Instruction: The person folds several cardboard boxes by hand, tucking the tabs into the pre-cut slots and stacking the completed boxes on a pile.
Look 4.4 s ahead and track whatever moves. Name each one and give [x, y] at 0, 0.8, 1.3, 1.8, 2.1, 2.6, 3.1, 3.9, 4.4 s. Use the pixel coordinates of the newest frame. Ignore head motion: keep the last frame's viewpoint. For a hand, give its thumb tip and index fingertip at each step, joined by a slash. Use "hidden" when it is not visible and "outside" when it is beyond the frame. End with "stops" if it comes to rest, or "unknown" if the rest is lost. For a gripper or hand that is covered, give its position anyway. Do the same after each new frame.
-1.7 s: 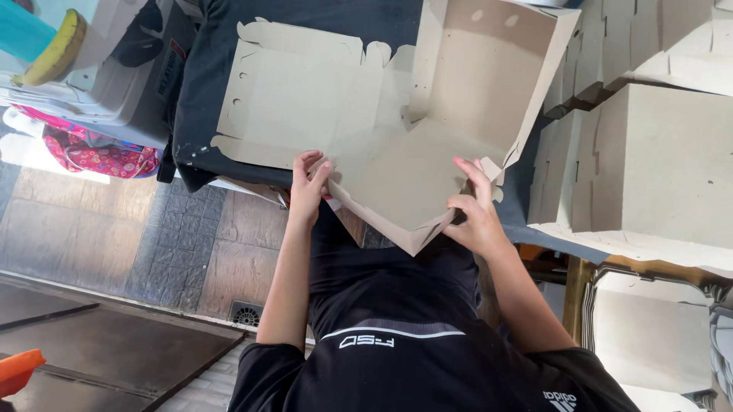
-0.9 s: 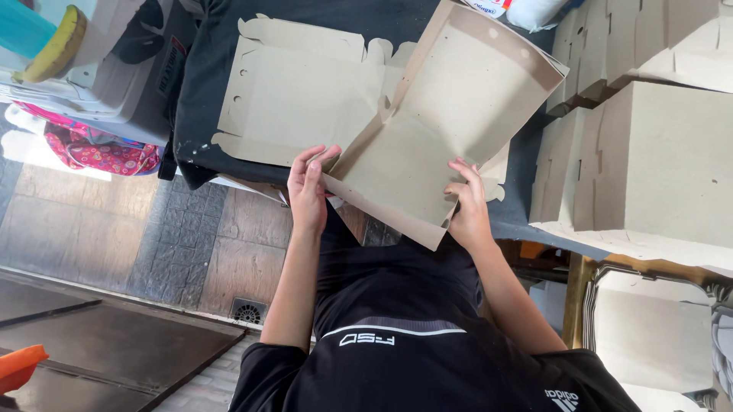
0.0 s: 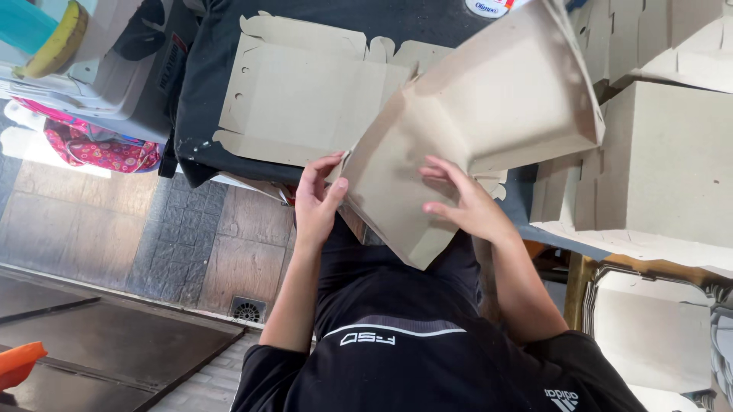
brown cardboard box: [452, 137] [456, 139] [457, 139] [457, 138] [456, 138] [466, 139] [454, 150] [456, 154] [442, 148]
left hand: [345, 179]/[336, 161] [367, 200]/[351, 185] [376, 203]/[356, 196] [380, 211]/[371, 181] [380, 229]/[379, 200] [389, 273]/[392, 219] [429, 127]/[427, 96] [439, 136]/[431, 109] [418, 127]/[410, 110]
right hand: [422, 212]/[427, 157] [395, 165]/[384, 153] [397, 162]/[384, 151] [411, 149]/[401, 129] [470, 76]/[475, 84] [472, 96]/[479, 84] [446, 127]/[457, 98] [463, 106]/[457, 116] [441, 118]/[441, 141]

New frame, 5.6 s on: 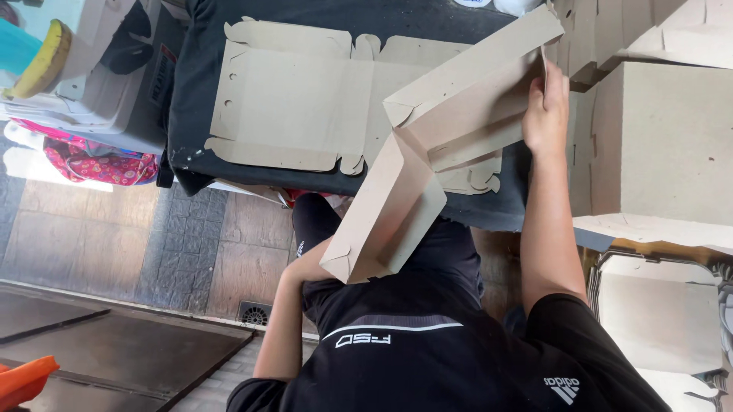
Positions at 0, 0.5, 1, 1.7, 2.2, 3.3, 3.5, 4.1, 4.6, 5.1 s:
brown cardboard box: [435, 143] [402, 125] [387, 138] [388, 136] [390, 134] [406, 107] [475, 120] [631, 204] [683, 175] [698, 158]
left hand: [355, 255]/[359, 221] [351, 207]/[344, 190] [393, 191]/[354, 152] [398, 188]/[360, 147] [420, 210]/[373, 154] [406, 206]/[355, 157] [414, 212]/[393, 184] [531, 196]/[548, 202] [564, 122]/[629, 126] [569, 130]/[640, 103]
right hand: [541, 86]/[542, 59] [470, 107]/[495, 74] [415, 174]/[421, 118] [423, 157]/[418, 122] [424, 146]/[422, 112] [437, 218]/[418, 184] [553, 193]/[549, 151] outside outside outside

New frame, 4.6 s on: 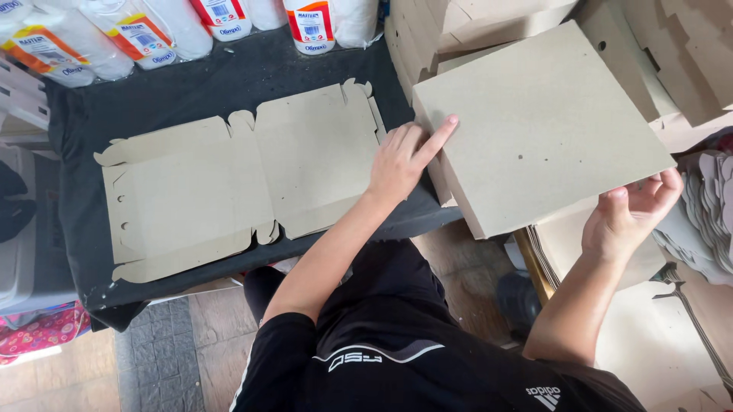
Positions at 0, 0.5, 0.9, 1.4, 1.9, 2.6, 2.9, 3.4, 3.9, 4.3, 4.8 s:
brown cardboard box: [538, 128] [545, 108] [520, 106] stops
brown cardboard box: [252, 177] [252, 177] [257, 174] [257, 174] [254, 189] [253, 202] [251, 206] [245, 212] stops
left hand: [411, 131]/[450, 121] [422, 135]/[448, 101] [383, 218]/[389, 181] [359, 208]/[359, 196] [326, 208]/[329, 205] [332, 220]/[337, 217] [330, 231]/[336, 227] [326, 255]/[329, 252] stops
right hand: [615, 188]/[661, 170] [601, 183]/[635, 174] [554, 194]/[541, 203] [420, 210]/[419, 207] [389, 193]/[389, 178] [357, 208]/[374, 170] [368, 187]/[375, 161] [370, 132]/[360, 126] [348, 138]/[347, 143] [340, 146]/[342, 144] [354, 134]/[352, 139]

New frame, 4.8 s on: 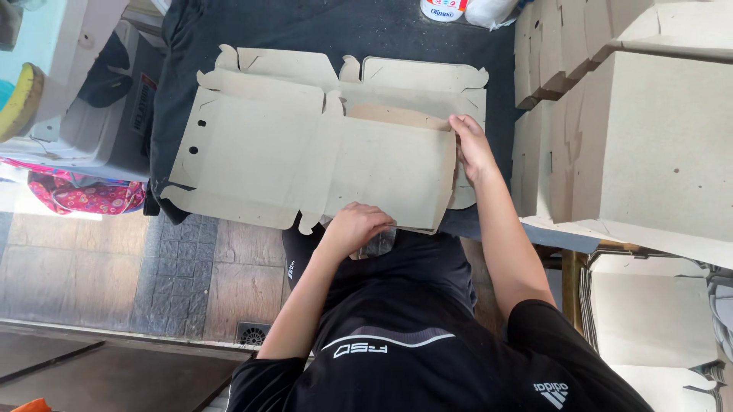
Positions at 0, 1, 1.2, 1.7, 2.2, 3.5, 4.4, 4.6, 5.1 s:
brown cardboard box: [321, 158] [359, 146] [364, 140] [365, 137] [358, 132] [360, 122] [369, 123] [376, 120] [392, 119]
left hand: [389, 228]/[390, 224] [403, 213]/[407, 182] [354, 229]/[355, 188] [312, 206]/[312, 207] [323, 194]/[322, 195] [333, 179]/[337, 184] [340, 189]/[328, 171] [350, 185]/[346, 169] [376, 184]/[380, 167]
right hand: [454, 118]/[449, 123] [427, 185]/[426, 166] [425, 179]/[429, 156] [392, 177]/[398, 159] [387, 168]/[391, 154] [386, 167]/[391, 155] [386, 196]/[379, 201] [395, 192]/[391, 194] [405, 195]/[412, 173]

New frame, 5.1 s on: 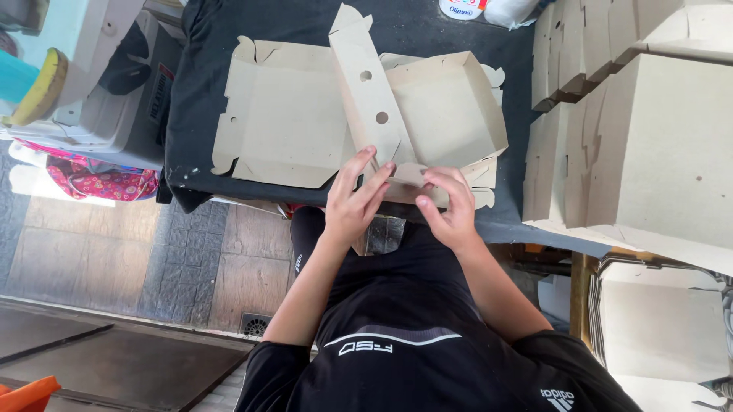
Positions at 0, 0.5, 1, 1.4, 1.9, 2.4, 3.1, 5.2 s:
brown cardboard box: [407, 117] [407, 118] [411, 119] [408, 122] [408, 151] [418, 165] [420, 168] [443, 135]
left hand: [388, 182]/[393, 164] [386, 182]/[388, 165] [390, 201]/[384, 178] [377, 198]/[361, 189] [360, 194]/[329, 143] [372, 212]/[355, 161] [376, 206]/[359, 153] [408, 162]/[386, 107]
right hand: [416, 194]/[425, 172] [415, 187]/[415, 177] [413, 175]/[405, 170] [390, 192]/[387, 184] [382, 183]/[376, 179] [383, 77]/[379, 58] [389, 102]/[382, 69] unknown

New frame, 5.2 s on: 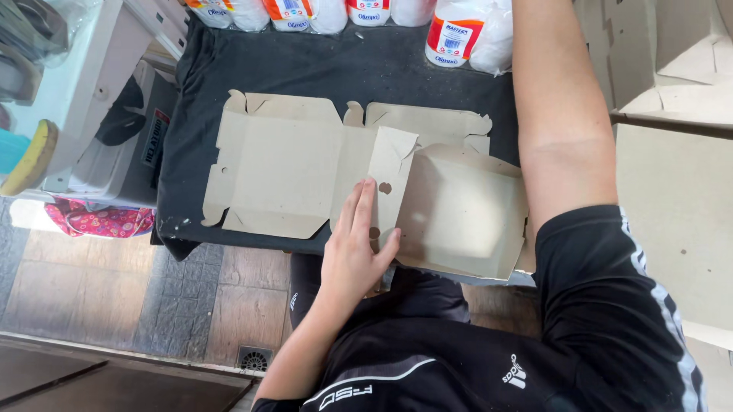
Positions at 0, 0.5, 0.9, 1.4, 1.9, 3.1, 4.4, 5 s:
brown cardboard box: [429, 206] [426, 207] [409, 213] [394, 224] [369, 230] [377, 236] [363, 213] [361, 192]
left hand: [396, 232]/[372, 181] [392, 233]/[367, 182] [367, 244]/[340, 195] [324, 263]/[292, 225] [269, 291]/[229, 247] [306, 293]/[273, 255] [296, 255]/[253, 228] [275, 220]/[249, 198]

